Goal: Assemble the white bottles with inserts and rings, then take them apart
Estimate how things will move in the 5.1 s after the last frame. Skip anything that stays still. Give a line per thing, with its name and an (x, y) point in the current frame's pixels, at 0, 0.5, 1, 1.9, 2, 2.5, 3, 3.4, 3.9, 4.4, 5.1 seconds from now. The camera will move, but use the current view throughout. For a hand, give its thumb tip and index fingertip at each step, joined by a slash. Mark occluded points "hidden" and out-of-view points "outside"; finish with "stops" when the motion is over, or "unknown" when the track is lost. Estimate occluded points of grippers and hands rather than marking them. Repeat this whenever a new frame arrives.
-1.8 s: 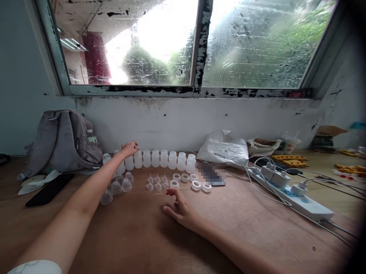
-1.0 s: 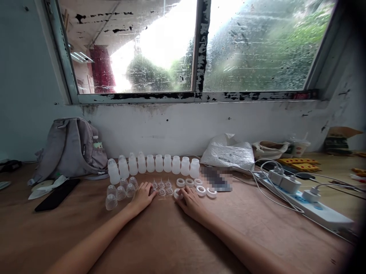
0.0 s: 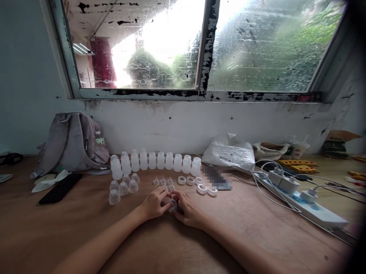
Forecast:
white plastic baby bottle: (152, 161) (152, 161) (152, 161) (152, 161) (152, 161) (152, 161) (152, 161) (152, 161) (152, 161) (154, 164) (163, 205)
white screw ring: (173, 203) (174, 202) (176, 198) (173, 203) (173, 200) (173, 204) (174, 202) (171, 199) (177, 194) (176, 190) (178, 194)
clear silicone nipple: (172, 205) (172, 203) (174, 200) (171, 203) (171, 200) (172, 203) (173, 203) (170, 201) hidden hidden (179, 195)
left hand: (171, 204)/(173, 201) (172, 196)/(172, 200) (173, 201)/(174, 198) (164, 207)/(170, 200) (164, 208)/(170, 200) (165, 208)/(170, 202) (170, 205)/(170, 202) (172, 198)/(169, 196) (156, 171)/(155, 162) (155, 163)/(156, 161) (169, 212)/(165, 190)
right hand: (176, 212)/(172, 195) (178, 205)/(175, 201) (180, 199)/(180, 198) (175, 200)/(176, 198) (175, 200)/(176, 198) (175, 201)/(175, 199) (176, 200)/(176, 198) (175, 198)/(173, 197) (176, 193)/(172, 189) (177, 191)/(174, 186) (178, 196)/(181, 190)

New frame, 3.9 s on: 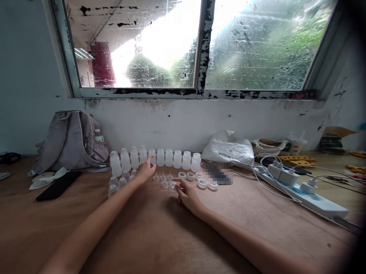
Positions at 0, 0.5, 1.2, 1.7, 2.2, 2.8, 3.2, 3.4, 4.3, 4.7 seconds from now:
white plastic baby bottle: (152, 156) (153, 159) (164, 197) (167, 199) (168, 199) (169, 199) (168, 199) (168, 199) (162, 200) (161, 199)
white screw ring: (177, 186) (176, 183) (178, 186) (169, 183) (168, 184) (168, 186) (168, 185) (168, 185) (168, 182) (168, 182)
clear silicone nipple: hidden hidden (179, 182) (170, 180) (168, 180) (168, 181) (168, 180) (168, 180) (170, 177) (171, 177)
left hand: (155, 165)/(155, 157) (155, 157)/(156, 156) (170, 203)/(165, 182) (172, 206)/(171, 188) (171, 205)/(172, 196) (171, 206)/(173, 197) (171, 207)/(173, 196) (171, 208)/(172, 196) (164, 195)/(170, 196) (163, 193)/(168, 197)
right hand: (176, 185)/(172, 182) (177, 182)/(174, 179) (178, 186)/(182, 181) (173, 190)/(170, 181) (170, 192)/(167, 185) (173, 192)/(168, 185) (170, 193)/(161, 176) (168, 183)/(169, 179) (175, 176)/(171, 173) (176, 175)/(172, 173)

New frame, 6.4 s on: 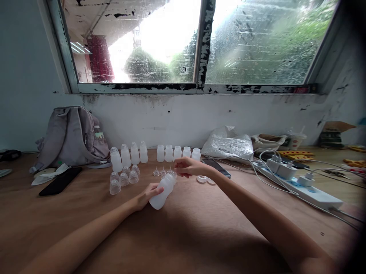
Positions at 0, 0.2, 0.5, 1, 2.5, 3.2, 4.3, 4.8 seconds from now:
white plastic baby bottle: (161, 194) (161, 194) (159, 191) (161, 192) (166, 183) (168, 177) stops
white screw ring: (169, 180) (169, 180) (167, 175) (168, 178) (166, 172) (157, 171) (156, 173) (156, 176)
clear silicone nipple: (173, 175) (173, 175) (170, 170) (171, 174) (166, 167) (152, 169) (151, 171) (151, 174)
clear dome bottle cap: (134, 177) (134, 177) (134, 177) (134, 177) hidden (136, 165) (149, 171) (151, 174)
left hand: (164, 187)/(167, 194) (164, 187)/(168, 193) (161, 182)/(167, 189) (165, 185)/(168, 190) (149, 175)/(150, 170) (139, 166)/(140, 163) (146, 173)/(148, 169) (150, 177)/(152, 171)
right hand: (175, 170)/(178, 173) (173, 169)/(180, 173) (173, 172)/(168, 167) (169, 177)/(165, 175) (166, 192)/(164, 178) (172, 178)/(170, 174) (172, 180)/(169, 174) (172, 183)/(170, 176)

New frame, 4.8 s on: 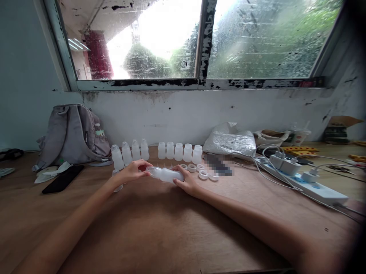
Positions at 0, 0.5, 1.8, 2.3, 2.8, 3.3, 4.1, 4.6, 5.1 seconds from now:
white plastic baby bottle: (171, 176) (176, 181) (153, 149) stops
white screw ring: (157, 173) (160, 178) (153, 141) stops
white screw ring: (184, 167) (184, 167) (184, 167) (184, 167) (184, 167) (183, 168) (171, 180) (170, 183) (168, 182)
clear silicone nipple: (152, 171) (154, 176) hidden hidden hidden (152, 140) stops
clear silicone nipple: hidden hidden (166, 176) (166, 176) (166, 176) (166, 177) (168, 185) (169, 185) (167, 183)
clear dome bottle cap: (153, 171) (155, 176) (153, 138) (153, 139) stops
left hand: (151, 174)/(153, 168) (154, 179)/(156, 172) (155, 137)/(156, 134) (154, 140)/(154, 138) (157, 137)/(155, 131) (166, 184)/(170, 177) (166, 191)/(170, 192) (165, 186)/(168, 186) (166, 188)/(170, 178)
right hand: (174, 180)/(172, 173) (177, 186)/(174, 176) (171, 176)/(170, 173) (171, 175)/(170, 175) (172, 174)/(171, 174) (182, 171)/(183, 170) (173, 185)/(170, 175) (170, 190)/(166, 179) (172, 187)/(168, 173)

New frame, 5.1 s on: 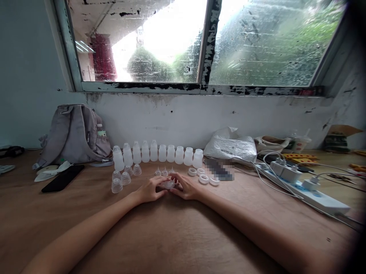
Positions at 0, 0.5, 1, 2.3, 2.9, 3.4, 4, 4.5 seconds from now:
white screw ring: (169, 185) (170, 183) (168, 185) (169, 182) (167, 181) (167, 183) (169, 184) (160, 173)
clear silicone nipple: (168, 186) (169, 184) (167, 185) (168, 182) (166, 181) (165, 183) (165, 184) (156, 174)
left hand: (167, 192)/(171, 181) (169, 188)/(171, 181) (165, 188)/(168, 181) (167, 184)/(169, 179) (163, 177)/(166, 178) (166, 181)/(167, 181) (167, 182)/(167, 181) (157, 171)/(158, 177)
right hand: (173, 191)/(169, 176) (171, 184)/(169, 180) (170, 184)/(169, 182) (171, 180)/(169, 179) (171, 179)/(168, 178) (171, 182)/(168, 179) (172, 185)/(167, 180) (167, 153)/(165, 145)

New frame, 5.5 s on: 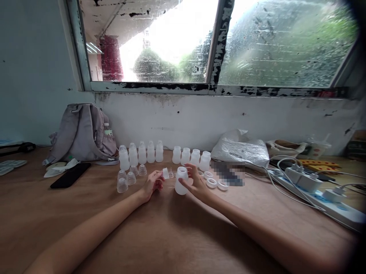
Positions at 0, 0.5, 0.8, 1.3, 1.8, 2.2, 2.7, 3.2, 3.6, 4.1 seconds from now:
white screw ring: (166, 174) (165, 173) (166, 178) (167, 178) (166, 180) (168, 179) (168, 177) (169, 180) (169, 180) (169, 183)
clear silicone nipple: (162, 175) (162, 175) (162, 176) (163, 176) (162, 179) (164, 178) (164, 174) (165, 177) (165, 179) (165, 182)
left hand: (162, 172)/(163, 176) (161, 171)/(163, 176) (162, 171)/(162, 178) (164, 173)/(163, 179) (163, 176)/(164, 171) (164, 177)/(163, 170) (164, 175)/(163, 170) (165, 175)/(167, 173) (168, 176)/(170, 176) (171, 182)/(172, 180)
right hand: (181, 180)/(184, 166) (181, 185)/(183, 170) (180, 192)/(175, 175) (180, 191)/(177, 176) (180, 192)/(178, 179) (180, 190)/(178, 179) (178, 189)/(178, 178) (181, 183)/(178, 181) (179, 187)/(177, 176) (182, 181)/(180, 184)

